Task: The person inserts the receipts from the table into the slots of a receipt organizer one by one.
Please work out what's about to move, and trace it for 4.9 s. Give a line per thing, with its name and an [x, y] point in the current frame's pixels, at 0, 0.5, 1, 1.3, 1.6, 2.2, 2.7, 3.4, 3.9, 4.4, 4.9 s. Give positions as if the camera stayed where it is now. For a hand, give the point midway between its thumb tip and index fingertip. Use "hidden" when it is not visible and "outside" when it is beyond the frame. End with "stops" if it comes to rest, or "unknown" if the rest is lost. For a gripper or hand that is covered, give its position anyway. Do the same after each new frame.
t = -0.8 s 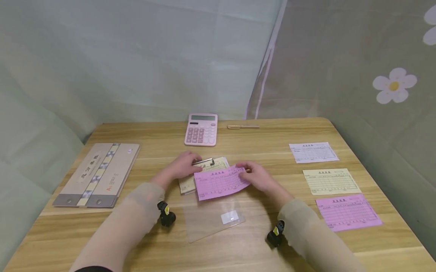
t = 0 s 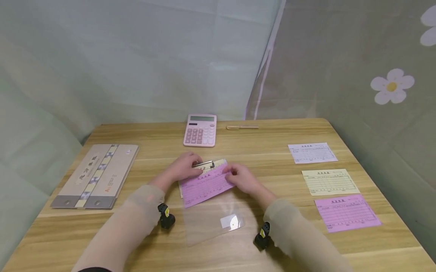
left hand: [195, 169] [197, 168] [195, 169] [196, 167] [199, 161] [199, 160] [198, 158] [199, 159] [198, 163] [198, 166] [198, 166]
right hand: [217, 175] [214, 176] [215, 173] [215, 174] [216, 173] [216, 172] [214, 173] [214, 172] [225, 168] [273, 169] [308, 174]

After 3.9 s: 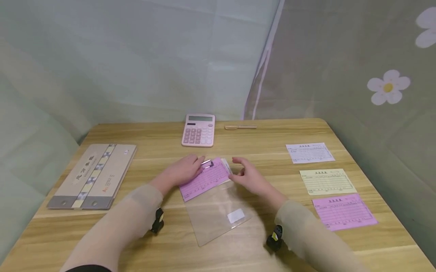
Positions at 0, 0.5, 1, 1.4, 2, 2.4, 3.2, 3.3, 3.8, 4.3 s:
pink receipt: [344, 212] [344, 212] [344, 212] [344, 212] [340, 211] [330, 209] [308, 195] [303, 192] [274, 183] [255, 178]
yellow receipt: [328, 181] [328, 181] [328, 181] [328, 181] [328, 181] [312, 182] [305, 173] stops
right hand: [224, 168] [271, 169] [306, 174] [332, 191] [342, 199] [331, 198] [311, 185] [306, 182] [276, 173] [256, 166]

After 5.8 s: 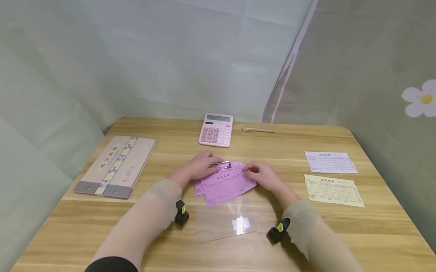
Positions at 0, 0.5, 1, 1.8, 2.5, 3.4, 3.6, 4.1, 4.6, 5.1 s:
pink receipt: [228, 185] [220, 183] [218, 182] [218, 183] [218, 182] [218, 182] [218, 182] [218, 182] [218, 181] [221, 178]
clear clipboard receipt organizer: [222, 206] [222, 203] [222, 203] [221, 203] [223, 203] [227, 202] stops
left hand: [214, 166] [215, 166] [212, 163] [212, 162] [214, 161] [214, 161] [214, 161] [215, 159] [217, 155] [217, 154]
right hand: [236, 173] [228, 175] stops

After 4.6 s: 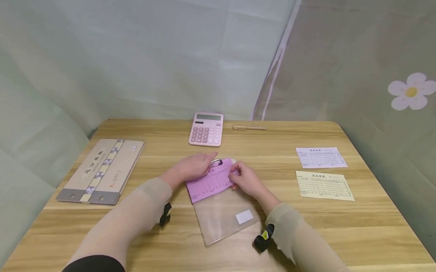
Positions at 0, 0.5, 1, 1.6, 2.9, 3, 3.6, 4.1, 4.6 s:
yellow receipt: [324, 185] [324, 185] [324, 185] [324, 185] [324, 185] [324, 185] [323, 187] [320, 189] [315, 191]
left hand: [208, 155] [207, 154] [207, 156] [207, 157] [205, 165] stops
right hand: [222, 175] [221, 173] [221, 171] [220, 172] [297, 169] [308, 172] [335, 182] [330, 181] [323, 177]

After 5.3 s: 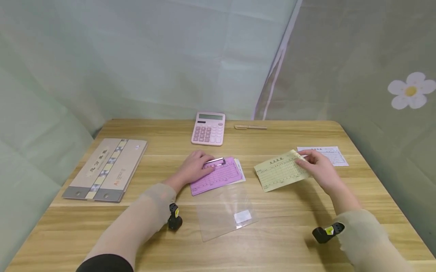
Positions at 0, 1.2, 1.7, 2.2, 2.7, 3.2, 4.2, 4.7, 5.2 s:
yellow receipt: [282, 171] [236, 175] [237, 179] [230, 183] [213, 184] stops
right hand: [290, 157] [242, 163] [244, 165] [239, 168] [222, 174] stops

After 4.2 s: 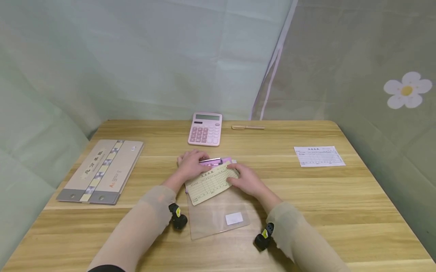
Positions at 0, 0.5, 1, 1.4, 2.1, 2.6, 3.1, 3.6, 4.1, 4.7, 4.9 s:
white receipt: [320, 156] [320, 156] [320, 156] [320, 156] [320, 156] [320, 156] [320, 156] [320, 156] [317, 156] [294, 161] [294, 161]
right hand: [219, 173] [219, 174] [219, 172] [221, 173] [218, 172] [217, 172] [242, 163] [296, 161] [298, 166] [280, 173] [286, 169]

